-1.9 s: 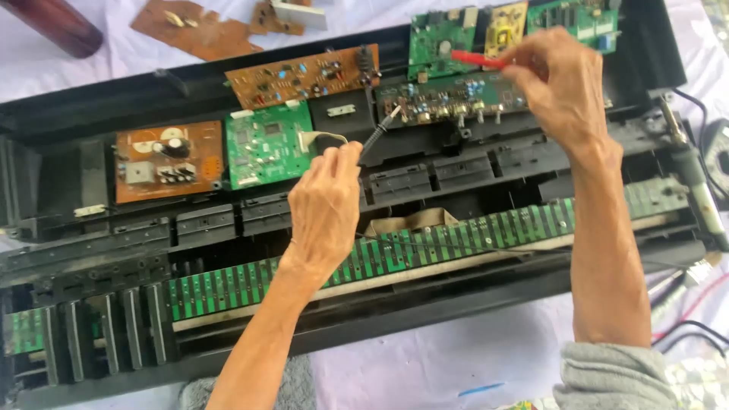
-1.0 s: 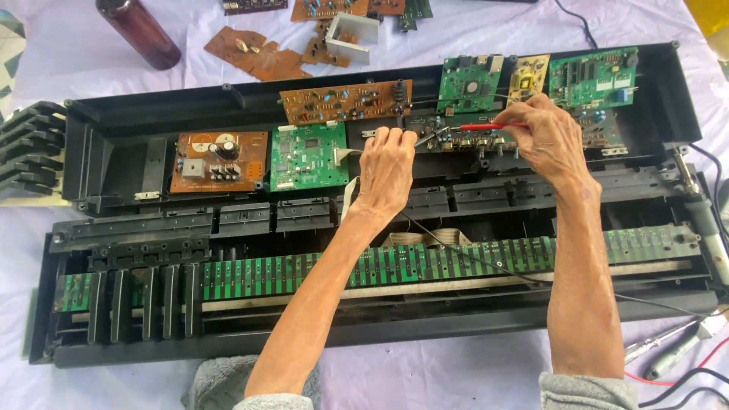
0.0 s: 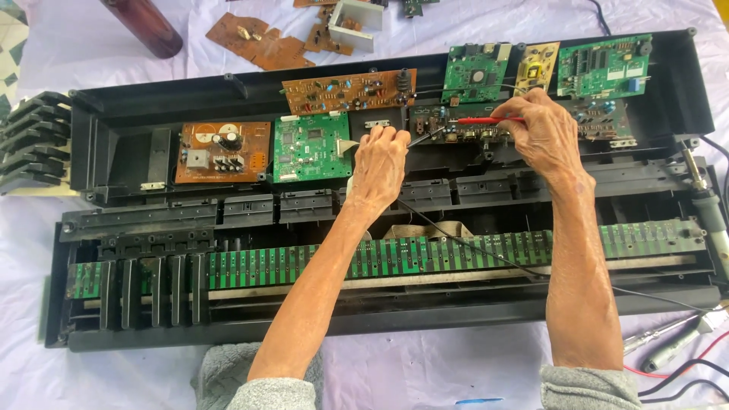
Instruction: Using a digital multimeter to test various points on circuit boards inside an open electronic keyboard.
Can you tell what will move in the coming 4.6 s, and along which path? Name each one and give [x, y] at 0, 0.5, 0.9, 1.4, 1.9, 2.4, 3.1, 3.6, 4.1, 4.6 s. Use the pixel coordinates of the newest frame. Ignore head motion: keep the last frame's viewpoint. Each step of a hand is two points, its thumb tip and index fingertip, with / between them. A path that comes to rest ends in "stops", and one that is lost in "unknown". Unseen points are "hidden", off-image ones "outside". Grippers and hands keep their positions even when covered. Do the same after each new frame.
red test probe: [485, 121] [477, 122] [468, 121] [464, 122] [463, 124] [465, 120] [442, 124] stops
black test probe: [420, 139] [414, 136] [406, 136] [405, 137] [406, 138] stops
right hand: [498, 123]/[496, 118] [490, 123]/[487, 118] [483, 126]/[480, 120] [479, 125]/[475, 121] [479, 124]/[478, 121] [486, 119]/[476, 117] [475, 133]/[478, 128] [527, 115]/[527, 111] outside outside

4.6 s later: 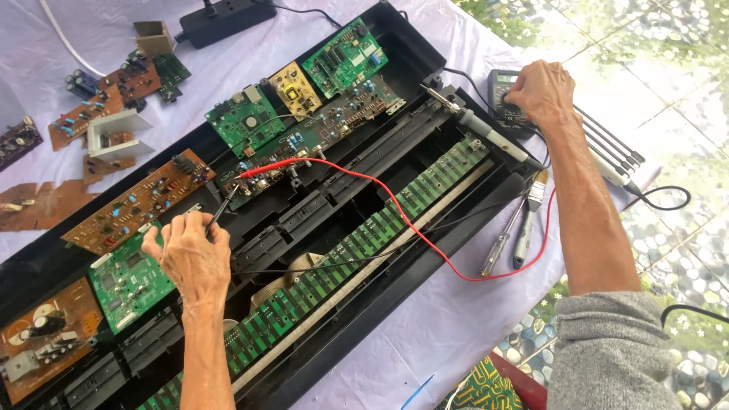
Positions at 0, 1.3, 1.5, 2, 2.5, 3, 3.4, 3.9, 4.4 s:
black digital multimeter: [508, 99] [649, 77] [598, 104] [430, 144] [419, 159] stops
left hand: [210, 230]/[210, 224] [212, 225]/[211, 219] [212, 225]/[212, 219] [210, 227]/[206, 223] [210, 228]/[207, 222] [210, 228]/[206, 222] [211, 227]/[208, 222] [211, 227]/[208, 223] [213, 211]/[203, 211]
right hand: [506, 97]/[514, 96] [653, 83]/[665, 80] [603, 117]/[613, 110] [428, 142]/[438, 141] [419, 158]/[423, 156] [419, 161]/[422, 152] [422, 158]/[421, 154] stops

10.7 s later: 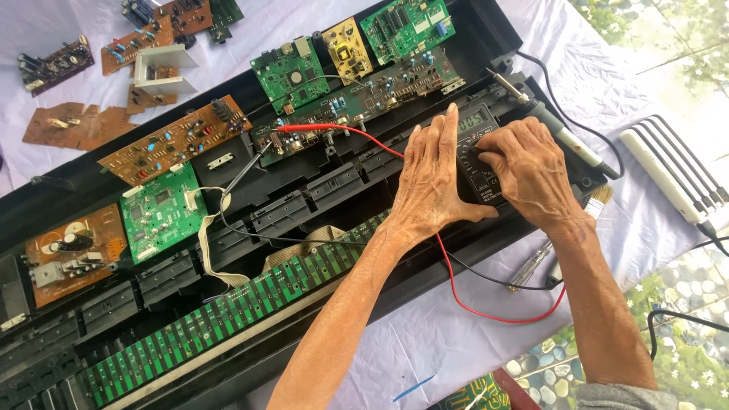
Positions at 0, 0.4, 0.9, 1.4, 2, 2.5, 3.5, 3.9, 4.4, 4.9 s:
black test probe: [244, 171] [244, 171] [244, 171] [244, 171] [232, 179] [223, 186] [195, 194] [198, 193] [192, 183] [189, 179]
left hand: [498, 215]/[456, 106] [498, 217]/[454, 107] [499, 218]/[456, 108] [507, 222]/[458, 111] [135, 196]/[136, 181] [122, 207]/[116, 205] [211, 205]/[201, 191] [215, 206]/[206, 196] [204, 202]/[201, 190] [198, 198]/[197, 187]
right hand: [480, 154]/[481, 142] [481, 155]/[482, 144] [498, 154]/[496, 138] [408, 383]/[405, 364] [335, 260]/[325, 260] [214, 167]/[222, 166] [194, 232]/[205, 204] [198, 229]/[202, 189] [281, 119]/[269, 110] [311, 127]/[310, 122]

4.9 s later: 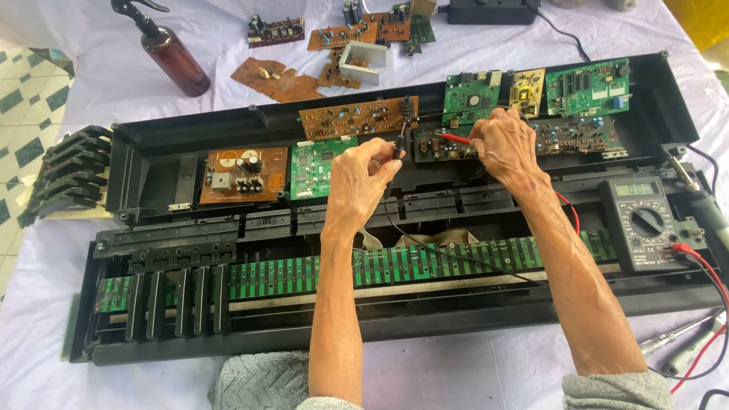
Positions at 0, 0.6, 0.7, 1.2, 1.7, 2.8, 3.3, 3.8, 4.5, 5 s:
red test probe: [461, 140] [471, 118] [462, 116] [443, 131] [439, 137] [433, 130] [434, 131] [437, 135] [461, 135] [481, 121]
black test probe: [399, 148] [406, 146] [408, 144] [426, 141] [428, 139] [434, 137] [451, 137] [508, 129] [472, 160] [460, 146]
left hand: [398, 165]/[401, 156] [412, 161]/[415, 150] [416, 157]/[419, 146] [438, 151]/[437, 140] [440, 148]/[437, 137] [449, 150]/[436, 132] [449, 147]/[445, 137] [449, 147]/[449, 138] [457, 155]/[469, 136] [470, 161]/[464, 143]
right hand: [476, 145]/[477, 141] [489, 127]/[486, 125] [482, 134]/[476, 131] [448, 151]/[443, 142] [439, 162]/[441, 151] [437, 168]/[443, 142] [448, 159]/[446, 139] [486, 152]/[487, 137] [460, 180]/[467, 170] [469, 161]/[474, 152]

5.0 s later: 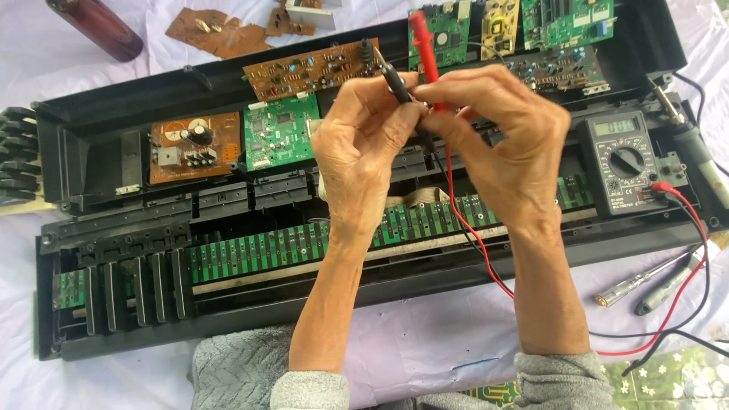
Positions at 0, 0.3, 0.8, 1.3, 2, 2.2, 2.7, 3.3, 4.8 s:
red test probe: [426, 55] [453, 71] [492, 70] [464, 44] [421, 88] [417, 92] [415, 97] [421, 87] [441, 55]
black test probe: [398, 88] [391, 92] [361, 80] [324, 89] [336, 100] [346, 102] [354, 99] [360, 99] hidden
left hand: [417, 107]/[408, 85] [402, 102]/[396, 79] [375, 94]/[377, 86] [325, 116]/[327, 72] [336, 134]/[326, 93] [343, 134]/[341, 96] [349, 125]/[349, 92] [353, 127]/[356, 93] unknown
right hand: [418, 107]/[421, 95] [436, 126]/[477, 57] [473, 86]/[493, 64] [487, 65]/[484, 31] [441, 103]/[442, 90] [438, 110]/[441, 91] [433, 110]/[438, 98] [442, 102]/[444, 89] [464, 79]/[467, 60]

